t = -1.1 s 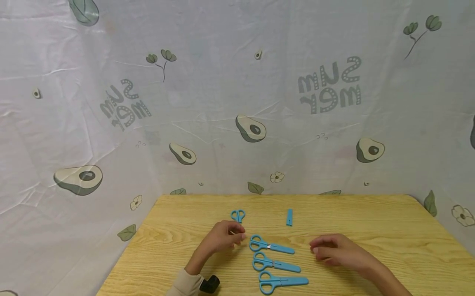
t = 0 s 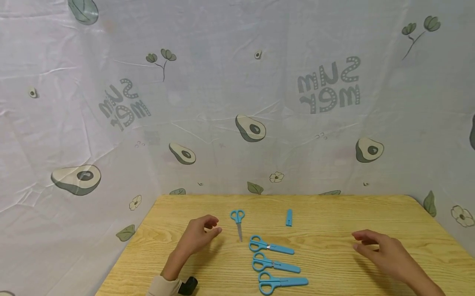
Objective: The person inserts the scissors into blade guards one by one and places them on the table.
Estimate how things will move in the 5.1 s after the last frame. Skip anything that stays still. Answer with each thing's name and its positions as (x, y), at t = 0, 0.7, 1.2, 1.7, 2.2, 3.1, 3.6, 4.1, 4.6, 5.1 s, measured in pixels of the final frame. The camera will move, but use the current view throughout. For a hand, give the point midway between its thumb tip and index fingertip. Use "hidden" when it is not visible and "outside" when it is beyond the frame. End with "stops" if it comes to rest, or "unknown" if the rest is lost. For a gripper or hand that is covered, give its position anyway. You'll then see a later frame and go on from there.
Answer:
blue-handled scissors: (238, 223) (238, 223) (238, 223) (241, 217) (252, 218) (248, 216) stops
blue blade guard: (289, 218) (289, 218) (289, 218) (289, 218) (289, 218) (289, 218) (286, 218) (280, 215) stops
left hand: (225, 226) (230, 221) (237, 221) (257, 224) (267, 220) (258, 211) (256, 209) (254, 208) (250, 207) (246, 205)
right hand: (355, 238) (352, 234) (339, 229) (316, 223) (314, 222) (307, 218) (288, 222) (278, 217) (283, 212) (286, 208)

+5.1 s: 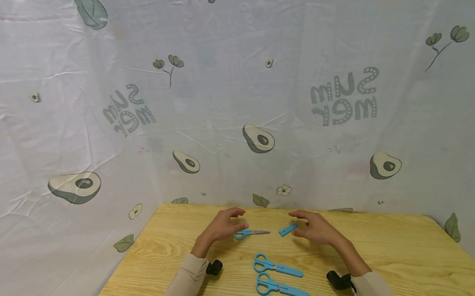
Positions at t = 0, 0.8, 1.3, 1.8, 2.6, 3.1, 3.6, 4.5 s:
blue-handled scissors: (249, 233) (251, 232) (250, 232) (249, 232) (246, 233) (240, 233) (237, 236) (231, 238)
blue blade guard: (288, 229) (288, 230) (289, 232) (292, 236) (305, 236) (314, 244) (323, 251) (328, 259)
left hand: (251, 218) (254, 225) (253, 229) (252, 234) (247, 235) (244, 233) (240, 235) (233, 237)
right hand: (294, 224) (290, 229) (291, 235) (294, 239) (307, 240) (316, 245) (327, 251) (336, 259)

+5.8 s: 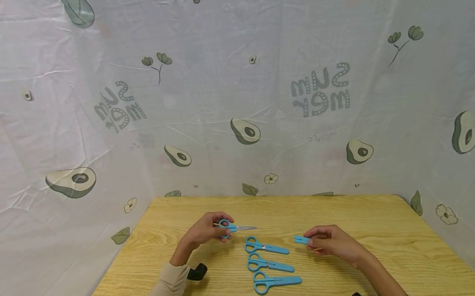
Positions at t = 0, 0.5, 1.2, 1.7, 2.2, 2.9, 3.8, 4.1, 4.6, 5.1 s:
blue-handled scissors: (235, 229) (239, 229) (246, 226) (250, 226) (255, 226) (257, 226) stops
blue blade guard: (304, 240) (299, 239) (294, 234) (290, 231) (288, 230) (285, 229) (280, 229) stops
left hand: (236, 227) (241, 227) (247, 225) (251, 224) (256, 224) (259, 224) stops
right hand: (310, 239) (306, 237) (300, 232) (296, 229) (295, 228) (292, 228) (287, 227) (285, 227) stops

